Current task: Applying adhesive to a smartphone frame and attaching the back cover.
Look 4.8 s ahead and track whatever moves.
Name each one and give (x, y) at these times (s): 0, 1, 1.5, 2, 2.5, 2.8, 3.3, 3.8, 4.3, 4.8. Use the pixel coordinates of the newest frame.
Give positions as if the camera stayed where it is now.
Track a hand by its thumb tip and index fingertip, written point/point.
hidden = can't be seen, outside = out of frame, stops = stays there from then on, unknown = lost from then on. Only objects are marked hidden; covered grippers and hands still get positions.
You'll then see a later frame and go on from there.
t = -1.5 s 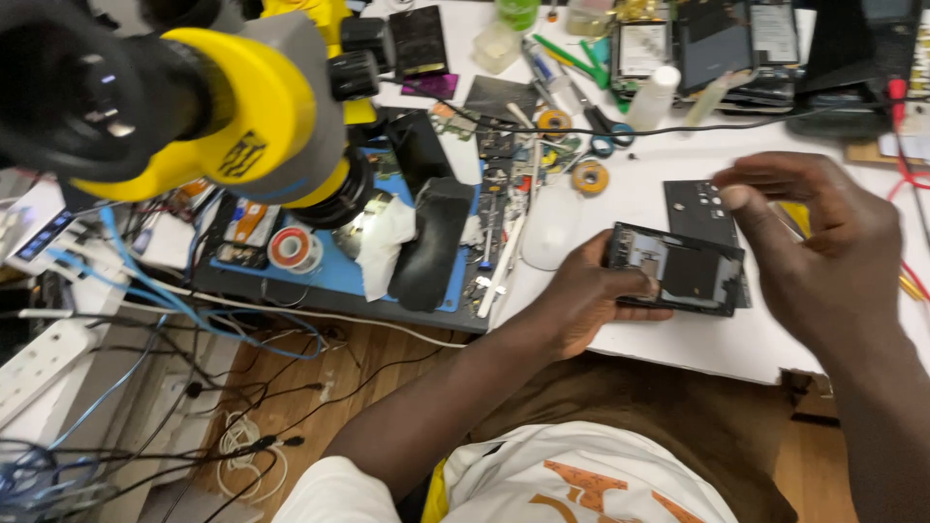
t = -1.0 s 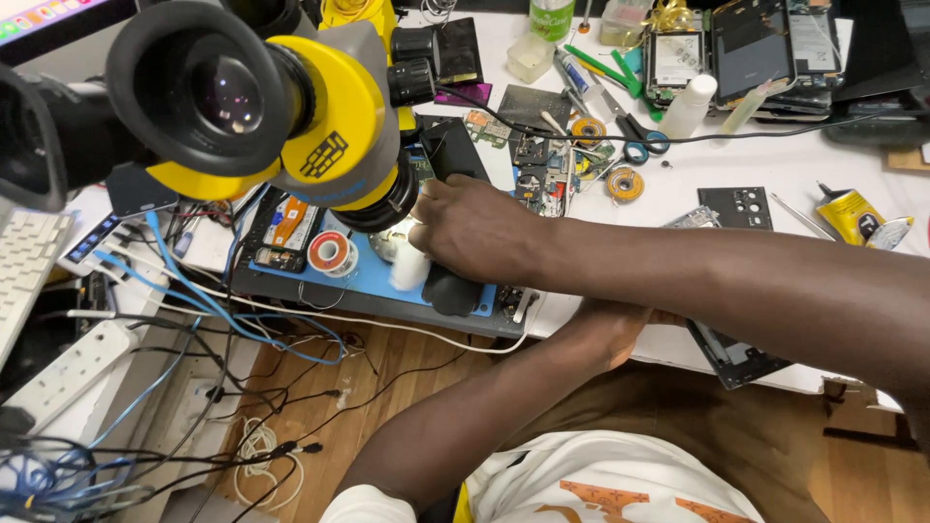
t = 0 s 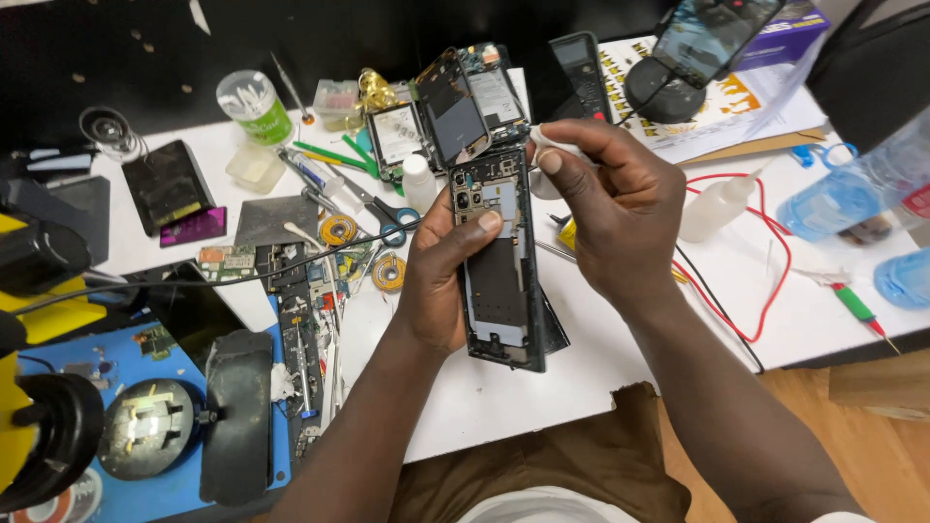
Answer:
opened smartphone frame: (497, 259) (515, 186) (436, 176) (394, 197) (448, 226) (528, 281) (449, 217) (471, 300) (535, 349) (528, 352)
black phone back cover: (554, 323) (554, 323) (554, 323) (527, 284) (589, 221) (683, 251) (500, 375) (560, 281) (652, 304) (616, 338)
white tissue: (549, 147) (561, 163) (655, 181) (645, 174) stops
left hand: (493, 217)/(499, 163) (516, 147)/(499, 131) (423, 125)/(426, 125) (386, 121)/(421, 113) (441, 124)/(482, 109) (574, 221)/(567, 208) (422, 119)/(474, 119) (459, 161)/(495, 185) (542, 310)/(479, 223) (522, 298)/(469, 238)
right hand: (545, 154)/(547, 133) (562, 156)/(556, 157) (642, 167)/(644, 154) (517, 308)/(570, 240) (631, 246)/(612, 214) (672, 244)/(691, 215) (521, 379)/(490, 363) (557, 267)/(564, 271) (645, 283)/(640, 256) (609, 319)/(606, 280)

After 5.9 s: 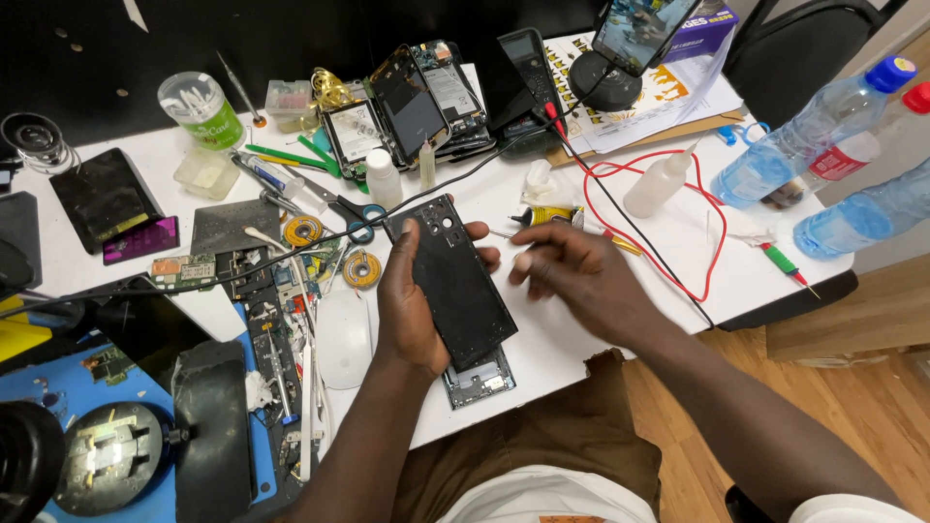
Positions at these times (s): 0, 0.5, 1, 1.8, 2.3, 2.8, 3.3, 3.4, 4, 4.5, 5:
black phone back cover: (450, 282) (470, 298) (470, 298) (465, 295) (466, 294) (468, 297) (466, 295) (467, 296) (468, 294) (472, 294) (470, 242)
left hand: (416, 226)/(466, 212) (411, 227)/(492, 236) (413, 224)/(485, 231) (409, 222)/(485, 230) (411, 222)/(483, 227) (411, 224)/(487, 231) (412, 222)/(484, 231) (411, 223)/(486, 231) (412, 224)/(491, 232) (420, 225)/(499, 241) (429, 214)/(500, 239)
right hand: (521, 263)/(509, 242) outside outside (636, 26)/outside (665, 52)/outside (571, 135)/(583, 82) (569, 134)/(581, 76) (570, 125)/(577, 72) (554, 141)/(571, 79) (550, 140)/(557, 75) (428, 320)/(462, 306)

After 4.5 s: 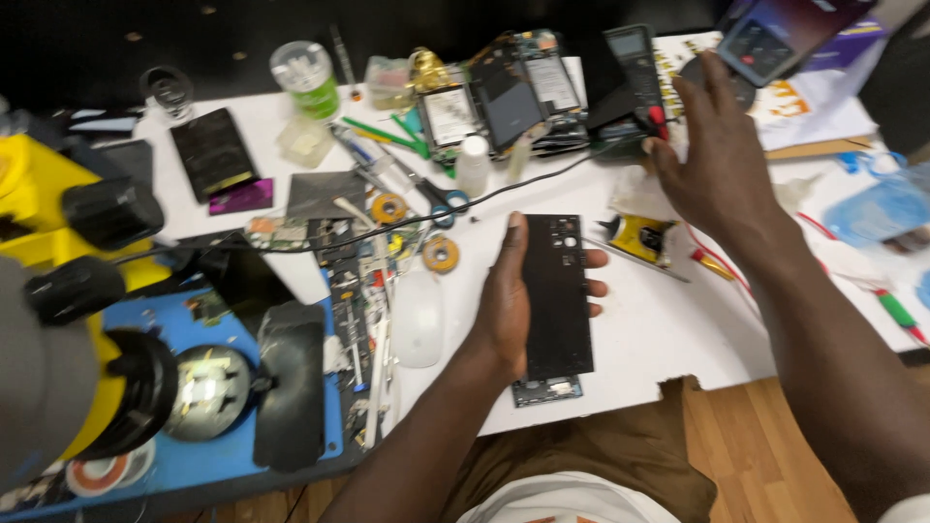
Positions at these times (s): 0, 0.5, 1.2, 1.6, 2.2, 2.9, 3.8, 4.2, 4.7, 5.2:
black phone back cover: (555, 295) (556, 241) (525, 280) (529, 294) (524, 299) (539, 309) (530, 297) stops
thin metal scraping tool: (639, 261) (639, 261) (639, 261) (588, 238) (604, 356) (576, 378) (579, 370) (574, 363) (578, 361) (581, 359)
left hand: (514, 219)/(590, 244) (522, 208)/(585, 243) (476, 216)/(543, 216) (486, 214)/(550, 221) (526, 210)/(583, 235) (551, 227)/(596, 251) (533, 216)/(579, 232) (528, 213)/(574, 226) stops
right hand: (655, 145)/(676, 76) (510, 315)/(543, 306) (561, 361)/(555, 354) (610, 248)/(611, 243) (616, 353)/(618, 344) (579, 380)/(576, 360) (578, 370)/(573, 363) (580, 365)/(574, 359) (579, 368)/(574, 351) (579, 364)/(576, 352)

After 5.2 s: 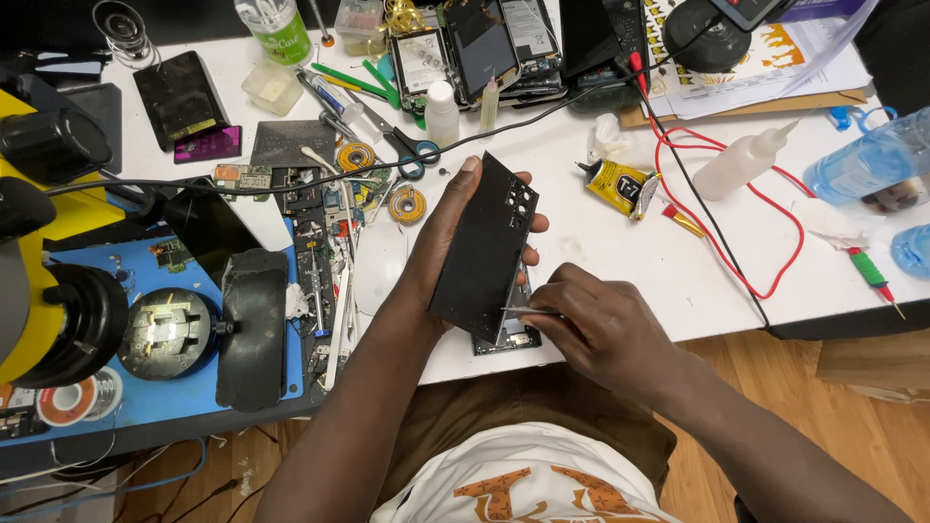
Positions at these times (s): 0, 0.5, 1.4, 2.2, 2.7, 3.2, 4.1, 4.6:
black phone back cover: (484, 248) (482, 252) (486, 270) (484, 281) (474, 287) (472, 281) (465, 287) (463, 286)
thin metal scraping tool: (529, 311) (543, 294) (546, 294) (544, 301) (559, 285) (548, 286) (569, 262) (629, 269)
left hand: (476, 165)/(533, 180) (479, 167)/(536, 184) (499, 181)/(552, 206) (514, 189)/(560, 233) (507, 193)/(567, 236) (499, 187)/(553, 225) (500, 194)/(554, 235) (501, 196)/(558, 243)
right hand: (527, 316)/(526, 304) (545, 297)/(536, 288) (546, 292)/(543, 283) (545, 296)/(551, 285) (558, 283)/(566, 280) (551, 289)/(557, 279) (570, 266)/(574, 257) (585, 265)/(592, 254)

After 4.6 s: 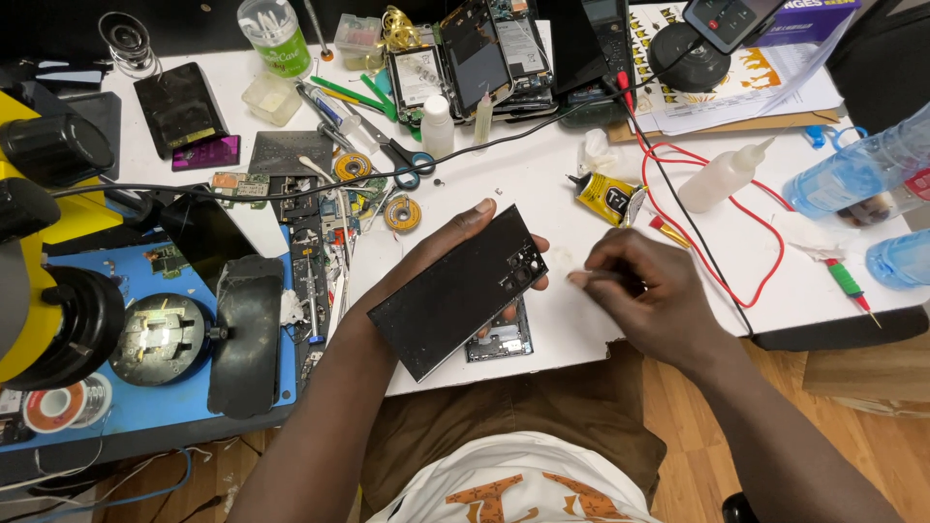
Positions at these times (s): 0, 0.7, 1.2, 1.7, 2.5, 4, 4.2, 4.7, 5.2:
black phone back cover: (458, 292) (508, 203) (431, 226) (431, 232) (442, 232) (476, 238) (482, 241) (485, 275) (482, 302)
thin metal scraping tool: (618, 276) (624, 278) (554, 254) (543, 263) (546, 266) (539, 296) (544, 314) (579, 278) (580, 265)
left hand: (495, 205)/(549, 251) (415, 192)/(529, 184) (385, 211)/(457, 176) (387, 211)/(455, 178) (402, 211)/(466, 182) (435, 184)/(516, 206) (445, 183)/(526, 215) (476, 216)/(548, 261) (488, 245)/(553, 290)
right hand: (576, 273)/(582, 262) (594, 249)/(582, 244) (566, 265)/(558, 246) (557, 269)/(551, 258) (555, 268)/(552, 262) (544, 293)/(545, 284) (533, 313)/(541, 291) (572, 285)/(578, 276) (588, 261)/(590, 260)

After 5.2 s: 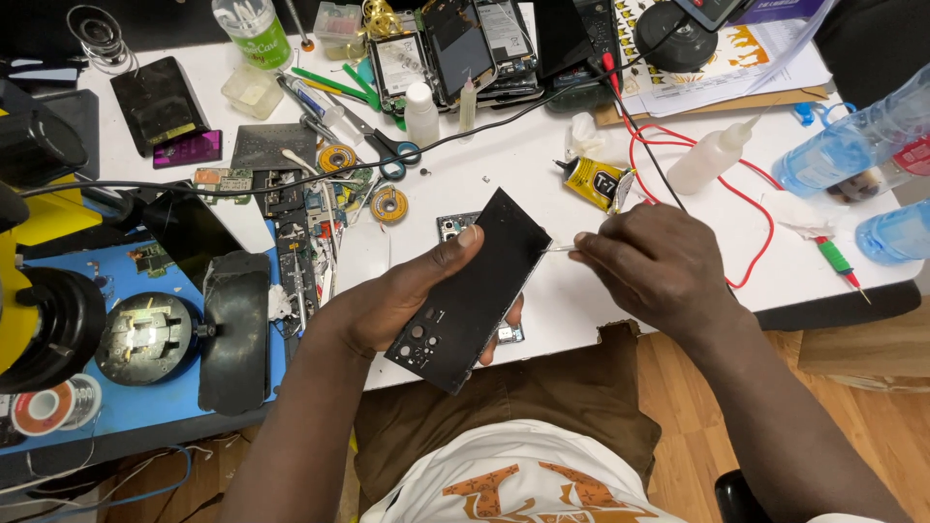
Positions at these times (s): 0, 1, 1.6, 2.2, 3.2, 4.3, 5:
black phone back cover: (468, 291) (465, 305) (452, 322) (454, 322) (462, 330) (457, 304) (453, 311)
thin metal scraping tool: (567, 250) (564, 263) (562, 310) (558, 312) (561, 320) (562, 285) (562, 295)
left hand: (470, 232)/(539, 276) (466, 233)/(535, 281) (464, 283)/(516, 322) (466, 289)/(513, 326) (484, 301)/(534, 308) (468, 271)/(524, 294) (461, 276)/(519, 305)
right hand: (575, 246)/(576, 245) (567, 263)/(583, 254) (546, 319)/(574, 309) (556, 306)/(561, 300) (556, 322)/(591, 328) (559, 282)/(564, 287) (542, 306)/(571, 293)

